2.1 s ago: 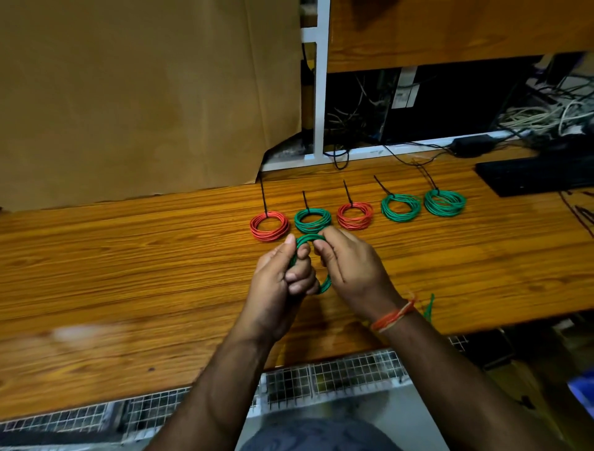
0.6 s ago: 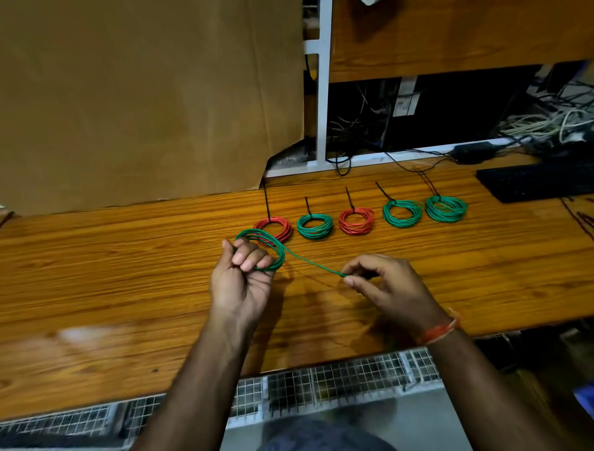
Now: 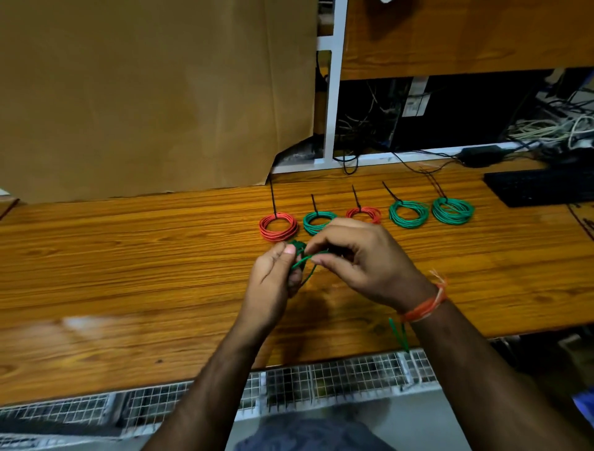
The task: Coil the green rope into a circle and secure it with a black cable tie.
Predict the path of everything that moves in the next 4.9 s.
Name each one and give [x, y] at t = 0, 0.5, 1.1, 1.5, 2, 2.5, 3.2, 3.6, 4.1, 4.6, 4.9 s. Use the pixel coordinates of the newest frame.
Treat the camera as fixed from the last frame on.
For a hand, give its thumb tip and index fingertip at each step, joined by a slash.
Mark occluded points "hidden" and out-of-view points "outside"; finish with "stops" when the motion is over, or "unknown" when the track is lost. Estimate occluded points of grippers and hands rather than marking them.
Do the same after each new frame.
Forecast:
green rope: [299, 259] [291, 266] [235, 242] [198, 243] [200, 256] [270, 266] [416, 295] [420, 295] [409, 297] [437, 291] [438, 295]
left hand: [293, 246]/[298, 262] [273, 237]/[297, 262] [215, 227]/[210, 237] [179, 223]/[189, 229] [203, 248]/[212, 268] [261, 256]/[266, 278] [389, 272]/[399, 298] [414, 267]/[397, 301] [387, 269]/[393, 297] [419, 268]/[431, 299] [418, 265]/[427, 291]
right hand: [313, 255]/[309, 249] [300, 240]/[302, 260] [272, 254]/[270, 240] [232, 302]/[226, 303] [214, 265]/[205, 281] [286, 245]/[282, 238] [425, 259]/[421, 257] [425, 271]/[420, 270] [427, 288]/[403, 293] [436, 289]/[427, 246] [449, 276]/[421, 258]

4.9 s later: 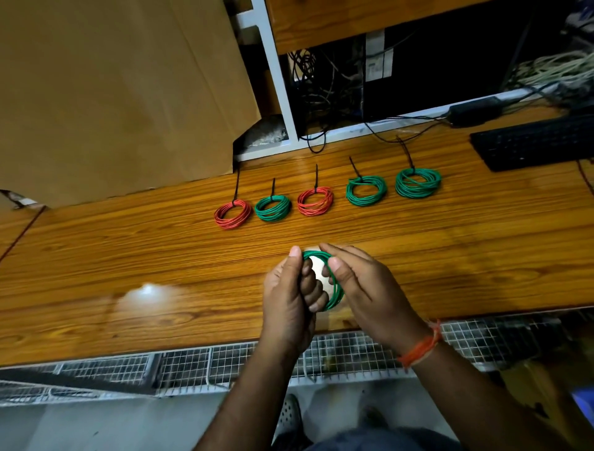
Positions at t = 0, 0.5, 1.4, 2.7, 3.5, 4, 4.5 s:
green rope: [322, 278] [342, 271] [388, 249] [359, 218] [477, 227] [501, 232] [491, 233]
black cable tie: [585, 177] [585, 177] [585, 177] [585, 177] [585, 177] [592, 174] [527, 197]
left hand: [300, 248]/[305, 274] [317, 239]/[323, 255] [371, 231]/[376, 227] [351, 195]/[347, 199] [457, 207]/[460, 209] [484, 208]/[488, 211] [476, 208]/[478, 210]
right hand: [331, 258]/[321, 239] [348, 254]/[345, 231] [408, 234]/[399, 221] [371, 201]/[365, 220] [496, 213]/[495, 206] outside [556, 224]/[555, 220]

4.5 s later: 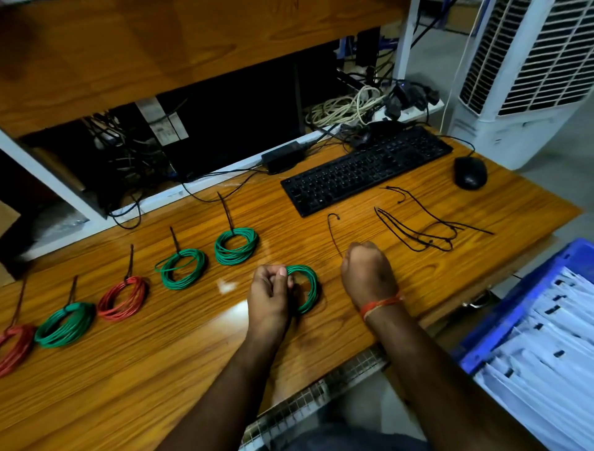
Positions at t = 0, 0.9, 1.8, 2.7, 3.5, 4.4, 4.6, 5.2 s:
black cable tie: [333, 234] [308, 238] hidden [278, 263] [312, 241] [290, 260] stops
left hand: [283, 268]/[285, 270] [273, 268]/[275, 270] [273, 271]/[274, 274] [281, 266]/[289, 268] [282, 262]/[292, 277] [286, 266]/[288, 283] stops
right hand: [352, 261]/[353, 255] [320, 245]/[320, 251] [296, 284]/[296, 283] [297, 285]/[287, 284] [305, 254]/[292, 255] [299, 256]/[297, 254] stops

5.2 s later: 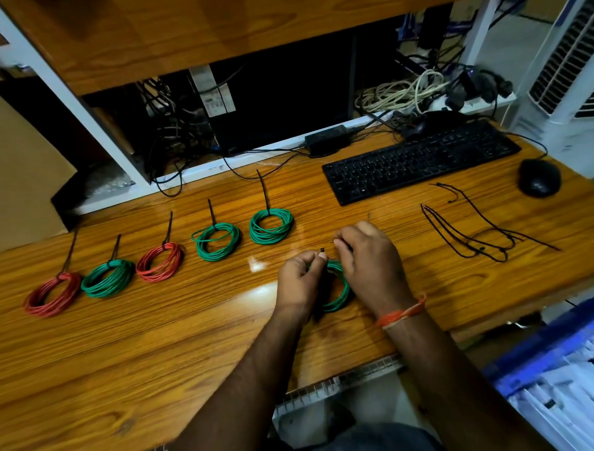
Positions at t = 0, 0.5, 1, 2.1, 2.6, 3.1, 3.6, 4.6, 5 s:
green rope: [332, 285] [333, 287] [333, 288] [334, 288] [334, 290] [340, 294] [328, 292] [302, 283] [307, 271]
black cable tie: [324, 250] [328, 248] [328, 250] [327, 250] [326, 252] [329, 254] [329, 233] [295, 228] [283, 218]
left hand: [327, 252]/[320, 274] [326, 254]/[324, 272] [328, 254]/[323, 275] [327, 255]/[322, 275] [328, 254]/[327, 273] [333, 261]/[334, 276] [320, 262]/[329, 268] [289, 259]/[287, 268] [294, 256]/[290, 249]
right hand: [337, 240]/[337, 239] [339, 245]/[337, 244] [338, 247]/[335, 246] [338, 243]/[336, 240] [335, 247]/[335, 247] [325, 242]/[329, 252] [340, 201]/[338, 207] [310, 187]/[307, 195] [314, 244]/[318, 245]

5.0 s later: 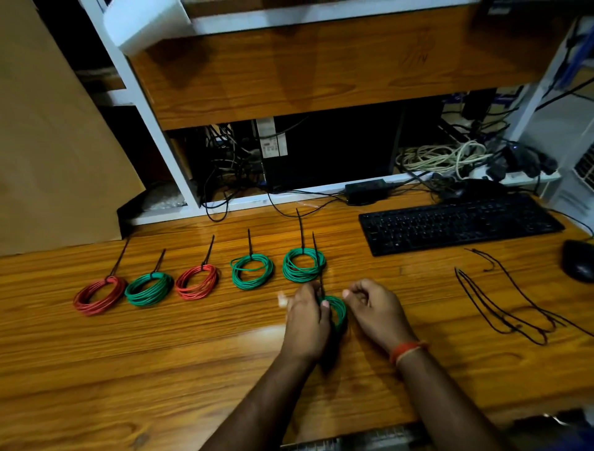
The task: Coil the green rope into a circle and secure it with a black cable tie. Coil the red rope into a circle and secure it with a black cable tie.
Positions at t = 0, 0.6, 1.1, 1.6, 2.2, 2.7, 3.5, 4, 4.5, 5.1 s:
black cable tie: [317, 260] [318, 266] [324, 270] [325, 271] [336, 275] [335, 277] [313, 272] hidden hidden hidden
left hand: [323, 299]/[319, 291] [326, 340]/[320, 328] [326, 330]/[309, 312] [323, 339]/[315, 315] [320, 330]/[322, 321] [322, 333]/[321, 315] [256, 337]/[250, 315] outside outside outside
right hand: [344, 290]/[347, 291] [336, 319]/[349, 317] [339, 327]/[333, 323] [332, 334]/[335, 331] [337, 331]/[339, 334] [348, 314]/[350, 303] [279, 331]/[283, 308] outside outside outside

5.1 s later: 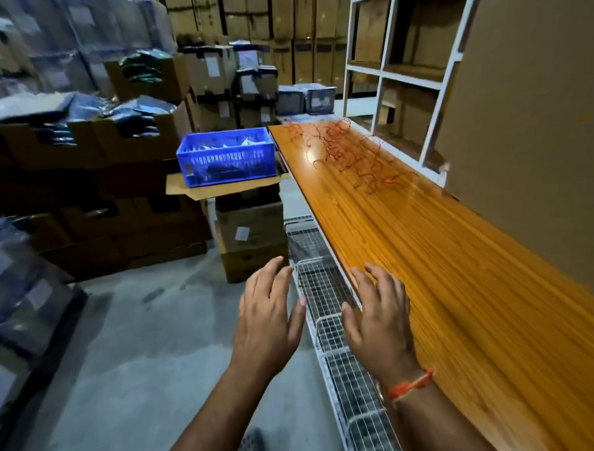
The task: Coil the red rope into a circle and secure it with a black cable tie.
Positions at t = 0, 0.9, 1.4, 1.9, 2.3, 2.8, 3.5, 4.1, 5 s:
red rope: [339, 168] [339, 168] [337, 168] [334, 177] [327, 186] [334, 185] [315, 174] [316, 187] [310, 195]
left hand: [302, 300]/[290, 271] [318, 175]/[318, 171] [327, 158]/[329, 146] [315, 158]/[314, 157] [308, 159]/[308, 159] [314, 159]/[319, 159] [307, 130]/[302, 119] [310, 149]/[307, 152] [298, 166]/[301, 168]
right hand: [348, 308]/[357, 274] [345, 181]/[354, 178] [332, 179]/[325, 176] [337, 171]/[341, 164] [324, 177]/[323, 177] [331, 164]/[332, 172] [316, 166]/[322, 170] [322, 166]/[325, 167] [320, 181]/[309, 178]

